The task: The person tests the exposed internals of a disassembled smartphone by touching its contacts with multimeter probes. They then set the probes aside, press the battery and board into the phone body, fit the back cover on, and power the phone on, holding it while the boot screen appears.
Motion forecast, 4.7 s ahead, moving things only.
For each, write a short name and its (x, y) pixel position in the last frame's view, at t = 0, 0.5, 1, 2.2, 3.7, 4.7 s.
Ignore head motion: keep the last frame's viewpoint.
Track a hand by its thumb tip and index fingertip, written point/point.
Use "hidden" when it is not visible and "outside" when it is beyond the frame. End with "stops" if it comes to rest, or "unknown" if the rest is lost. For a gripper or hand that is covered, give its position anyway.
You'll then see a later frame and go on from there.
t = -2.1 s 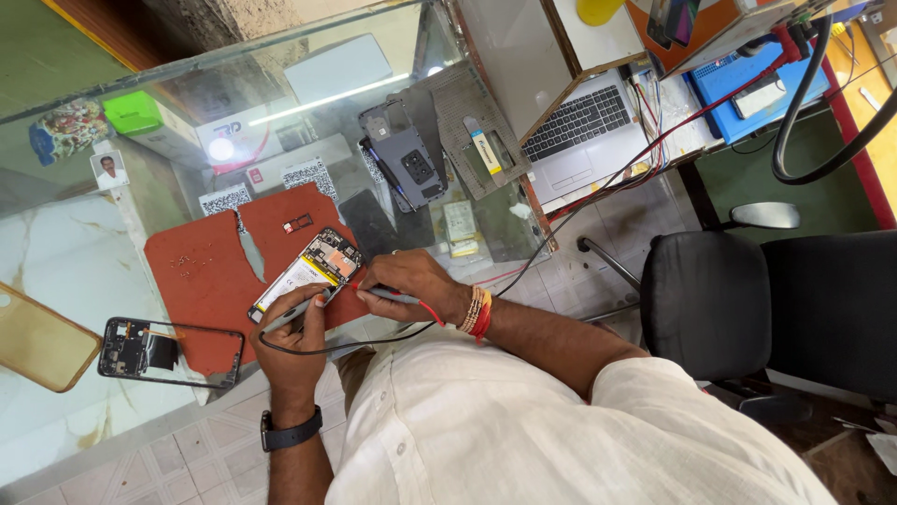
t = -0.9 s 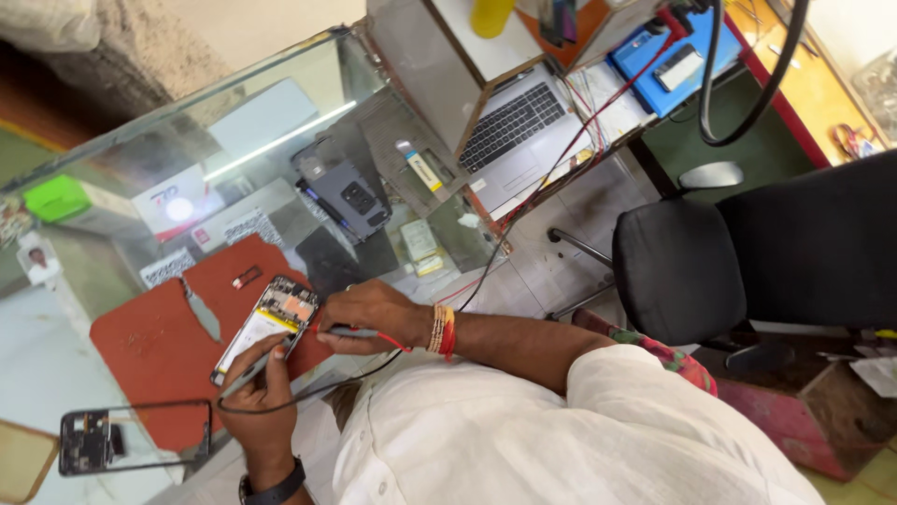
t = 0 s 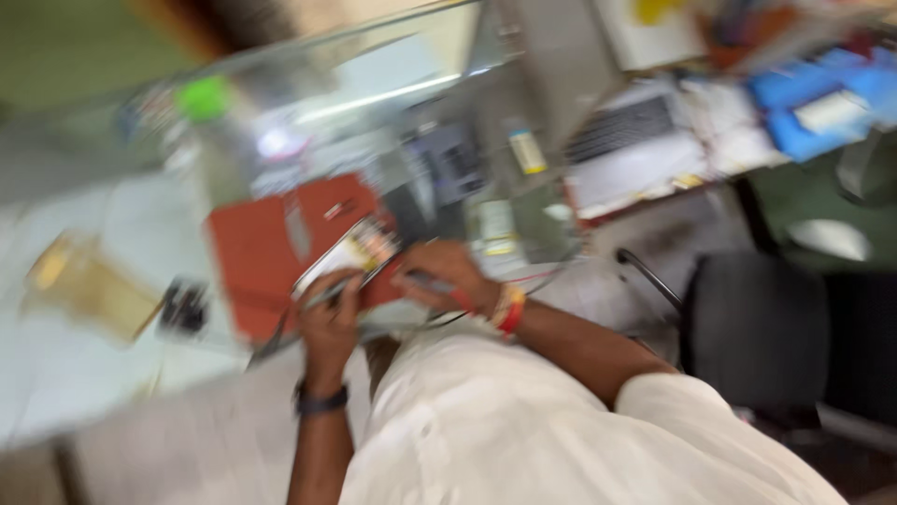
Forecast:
opened Oppo smartphone: (345, 261) (345, 261) (345, 261) (351, 262) (375, 264) (369, 257)
red-lead multimeter probe: (432, 283) (417, 283) (473, 276) (425, 332) hidden hidden
black-lead multimeter probe: (329, 293) (370, 314) (428, 304) hidden hidden hidden
left hand: (353, 280)/(355, 274) (395, 326)/(387, 313) (372, 412)/(359, 391) (326, 310)/(297, 272) (350, 266)/(344, 251) (340, 262)/(334, 249)
right hand: (397, 284)/(399, 275) (396, 313)/(382, 291) (446, 309)/(451, 294) (415, 343)/(415, 340) (376, 254)/(378, 244) (368, 243)/(372, 235)

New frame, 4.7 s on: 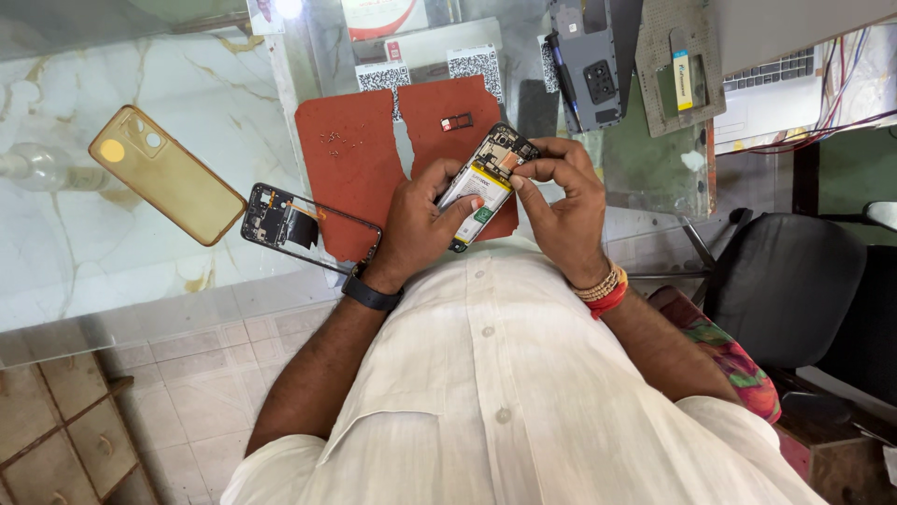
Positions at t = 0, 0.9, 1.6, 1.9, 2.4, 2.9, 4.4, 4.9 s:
opened Oppo smartphone: (481, 187) (483, 192) (485, 190) (486, 190) (486, 193) (474, 183) (453, 196) (454, 200)
left hand: (479, 197)/(470, 179) (480, 204)/(466, 180) (483, 202)/(479, 173) (484, 204)/(479, 171) (484, 207)/(482, 173) (474, 193)/(464, 159) (456, 174)/(438, 161) (458, 178)/(436, 163)
right hand: (514, 179)/(521, 170) (524, 175)/(536, 159) (512, 168)/(530, 145) (512, 168)/(532, 146) (514, 171)/(536, 140) (507, 162)/(522, 124) (476, 189)/(478, 167) (473, 178)/(473, 173)

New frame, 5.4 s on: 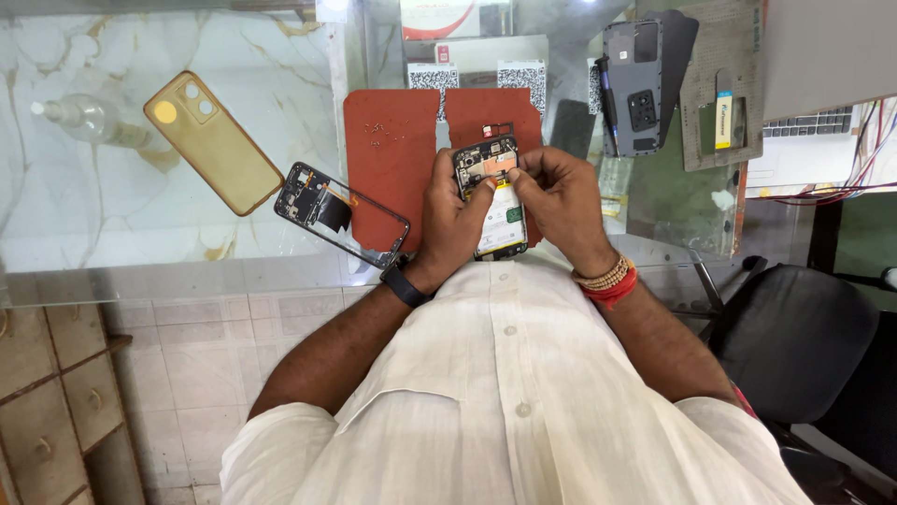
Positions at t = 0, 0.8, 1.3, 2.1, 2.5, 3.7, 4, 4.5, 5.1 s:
opened Oppo smartphone: (492, 198) (492, 199) (492, 194) (477, 187) (478, 189) (423, 206) (403, 217) (395, 262) (366, 278)
left hand: (491, 178)/(481, 164) (496, 187)/(481, 167) (494, 186)/(479, 157) (472, 178)/(457, 140) (472, 176)/(456, 140) (368, 211)/(442, 154) (346, 209)/(432, 173) (354, 221)/(440, 210) (336, 261)/(397, 204)
right hand: (513, 172)/(511, 173) (513, 175)/(513, 177) (511, 165)/(508, 164) (479, 203)/(484, 161) (482, 196)/(483, 158) (463, 320)/(494, 258) (429, 323)/(451, 297) (400, 328)/(417, 319) (399, 324)/(388, 327)

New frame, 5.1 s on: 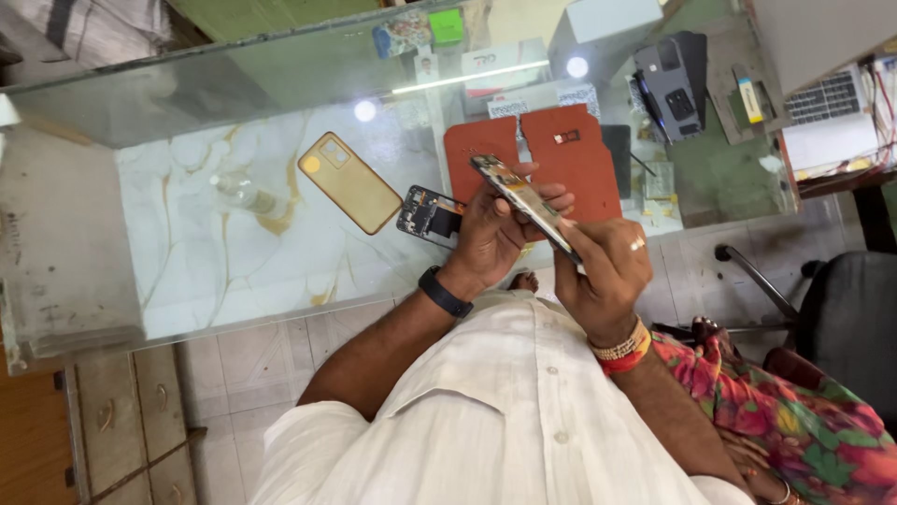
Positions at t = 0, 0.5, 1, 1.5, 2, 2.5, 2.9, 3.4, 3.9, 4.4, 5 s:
opened Oppo smartphone: (526, 208) (563, 181) (596, 170) (586, 165) stops
left hand: (500, 199)/(531, 162) (531, 145)/(530, 105) (590, 134)/(575, 108) (578, 130)/(563, 108) stops
right hand: (559, 234)/(561, 222) (577, 211)/(591, 197) (617, 165)/(613, 168) (600, 157)/(600, 160) stops

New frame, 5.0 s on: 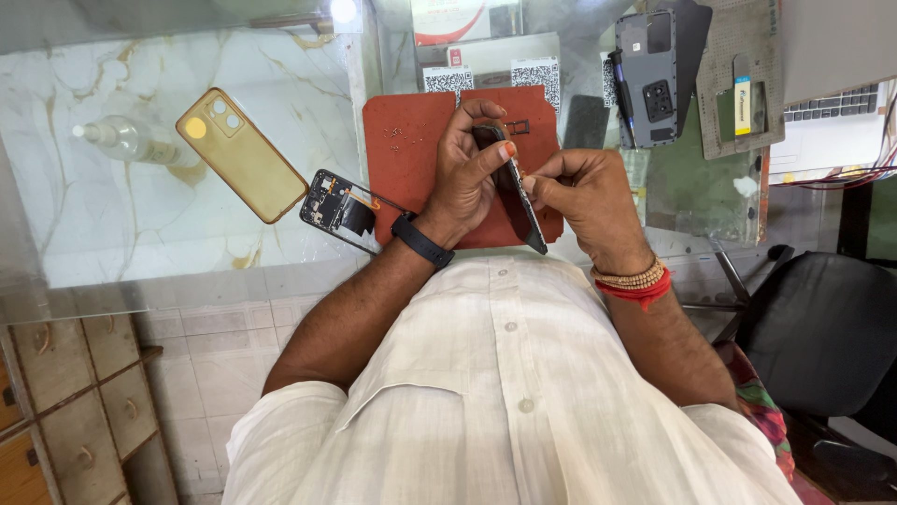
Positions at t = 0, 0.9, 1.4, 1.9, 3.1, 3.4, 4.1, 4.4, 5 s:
left hand: (508, 145)/(499, 110) (514, 140)/(501, 109) (517, 136)/(504, 108) (516, 135)/(504, 106) (519, 134)/(505, 105) (520, 133)/(506, 103) (520, 135)/(504, 113) (518, 137)/(503, 114) (526, 137)/(500, 117)
right hand: (529, 182)/(530, 188) (533, 176)/(534, 182) (535, 174)/(537, 177) (535, 172)/(537, 175) (536, 171)/(539, 174) (535, 168)/(539, 172) (536, 168)/(543, 175) (536, 172)/(542, 180) (534, 209)/(541, 206)

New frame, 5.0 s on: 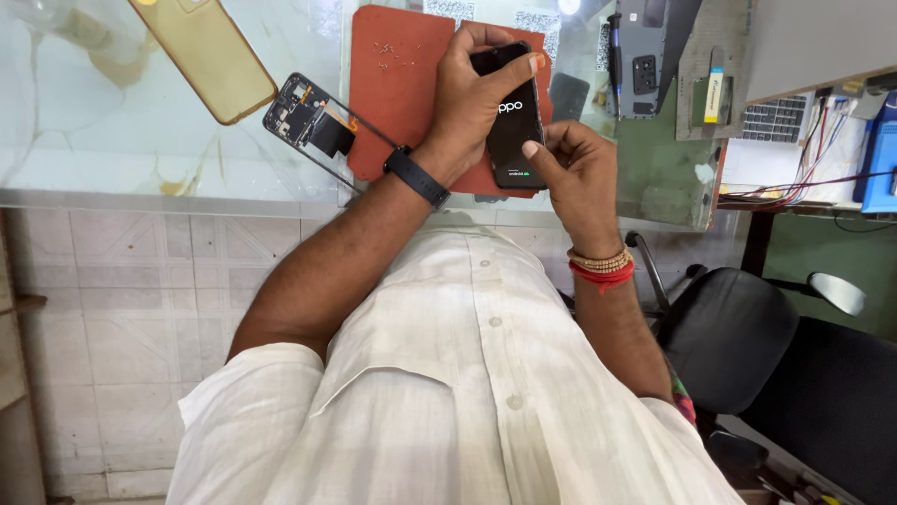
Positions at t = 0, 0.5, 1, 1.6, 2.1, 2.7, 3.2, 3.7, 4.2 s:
opened Oppo smartphone: (512, 118) (533, 114) (532, 93) (518, 91) (515, 99) (511, 99) (516, 99) (519, 99) (536, 96)
yellowish translucent phone case: (203, 42) (203, 42) (203, 42) (203, 42) (203, 42) (203, 42) (203, 42) (203, 42) (176, 11)
left hand: (536, 57)/(509, 37) (502, 44)/(518, 38) (313, 131)/(284, 114) (284, 160)/(255, 143) (292, 175)/(259, 154) (267, 165)/(272, 145) (292, 176)/(278, 150) (358, 232)/(344, 188) (308, 207)/(308, 196)
right hand: (527, 144)/(534, 143) (550, 148)/(549, 142) (542, 128)/(540, 122) (521, 123)/(524, 118) (518, 124)/(527, 118) (506, 123)/(515, 120) (513, 125)/(520, 122) (520, 129)/(528, 122) (534, 127)/(540, 121)

